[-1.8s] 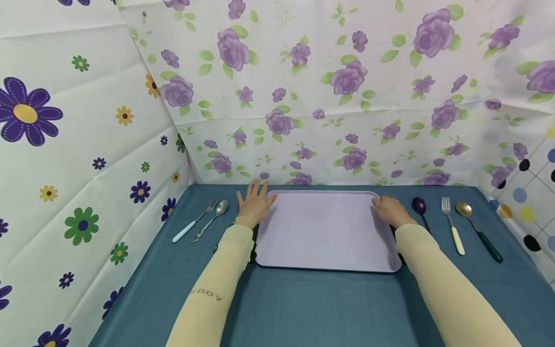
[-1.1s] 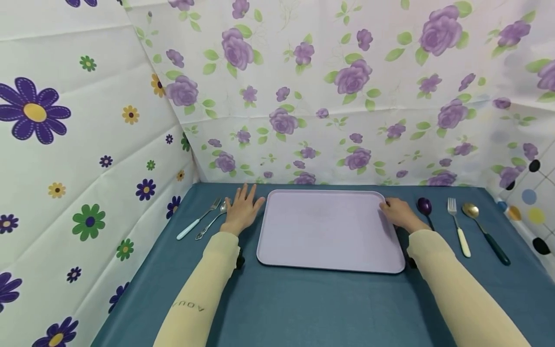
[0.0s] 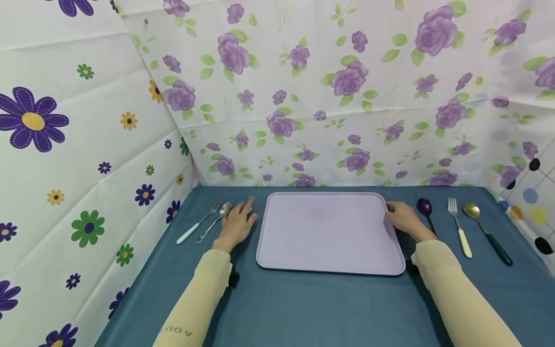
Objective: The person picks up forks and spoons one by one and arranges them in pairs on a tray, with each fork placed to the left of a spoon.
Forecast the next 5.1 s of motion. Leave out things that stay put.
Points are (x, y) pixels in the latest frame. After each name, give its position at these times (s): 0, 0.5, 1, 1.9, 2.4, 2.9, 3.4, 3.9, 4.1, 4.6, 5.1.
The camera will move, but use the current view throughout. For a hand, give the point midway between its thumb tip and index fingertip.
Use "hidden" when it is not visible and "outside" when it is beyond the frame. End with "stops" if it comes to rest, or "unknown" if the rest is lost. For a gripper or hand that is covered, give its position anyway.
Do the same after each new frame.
fork with dark green handle: (249, 205) (249, 205) (246, 217) (247, 217) (248, 217) (251, 217) (255, 219) (261, 219) (264, 219) (269, 221) (274, 226)
left hand: (251, 206) (240, 215) (239, 218) (240, 218) (241, 218) (248, 214) (256, 210) (262, 208) (265, 208) (271, 210) (275, 215)

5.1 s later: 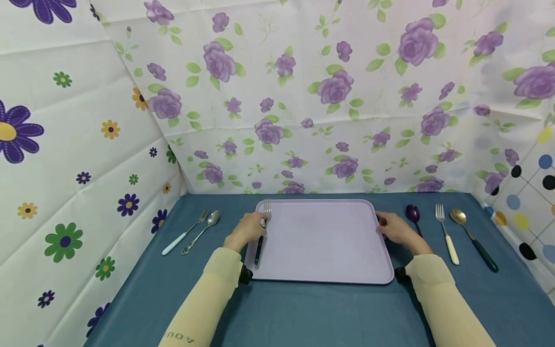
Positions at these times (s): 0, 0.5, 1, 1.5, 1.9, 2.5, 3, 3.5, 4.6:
left hand: (264, 223) (266, 224) (264, 230) (265, 229) (261, 219) (253, 213) (241, 212) (236, 214) (224, 217)

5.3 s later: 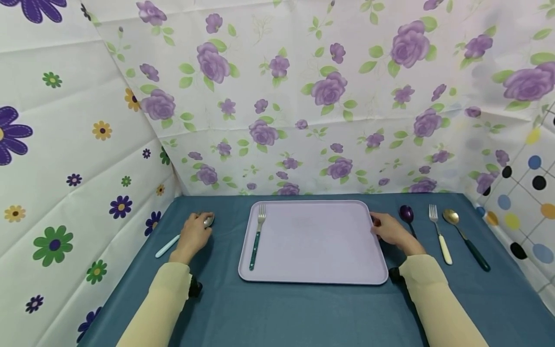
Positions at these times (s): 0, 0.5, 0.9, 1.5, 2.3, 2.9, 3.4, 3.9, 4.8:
ornate silver spoon: (201, 228) (201, 228) (201, 228) (198, 234) (198, 234) (201, 232) (210, 228) (218, 226) (229, 225)
left hand: (210, 220) (203, 223) (201, 227) (200, 230) (203, 233) (206, 230) (213, 226) (222, 223) (231, 220)

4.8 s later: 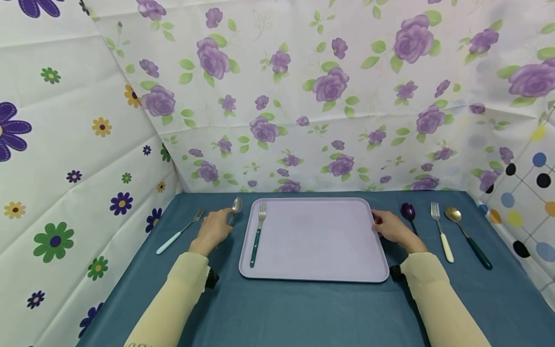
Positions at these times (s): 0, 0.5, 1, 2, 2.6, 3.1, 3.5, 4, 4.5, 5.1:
ornate silver spoon: (229, 223) (236, 222) (248, 223) (265, 229) (269, 234) (269, 237) stops
left hand: (231, 218) (239, 218) (249, 220) (266, 226) (269, 231) (268, 237) (268, 239) (269, 236) (268, 234) (266, 225)

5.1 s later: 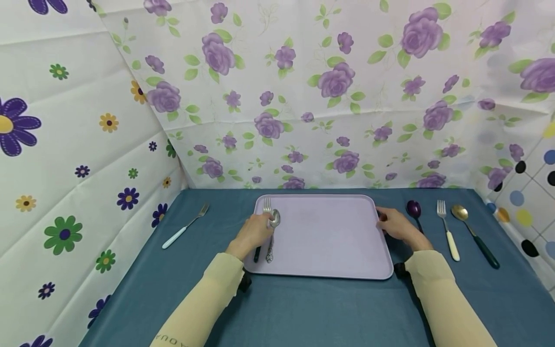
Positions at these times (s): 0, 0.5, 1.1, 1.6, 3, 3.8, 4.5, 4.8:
left hand: (270, 221) (267, 211) (259, 208) (253, 209) (253, 214) (252, 213) (248, 212) (247, 213)

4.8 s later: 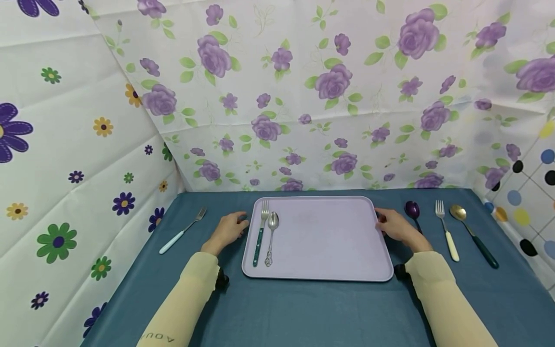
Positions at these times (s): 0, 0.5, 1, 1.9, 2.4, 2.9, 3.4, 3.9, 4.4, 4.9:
fork with light blue handle: (183, 231) (183, 231) (183, 231) (183, 231) (183, 231) (183, 231) (183, 231) (192, 225) (192, 228) (195, 231)
left hand: (245, 215) (243, 215) (239, 214) (225, 212) (218, 211) (208, 213) (198, 216) (193, 221) (191, 224) (193, 226)

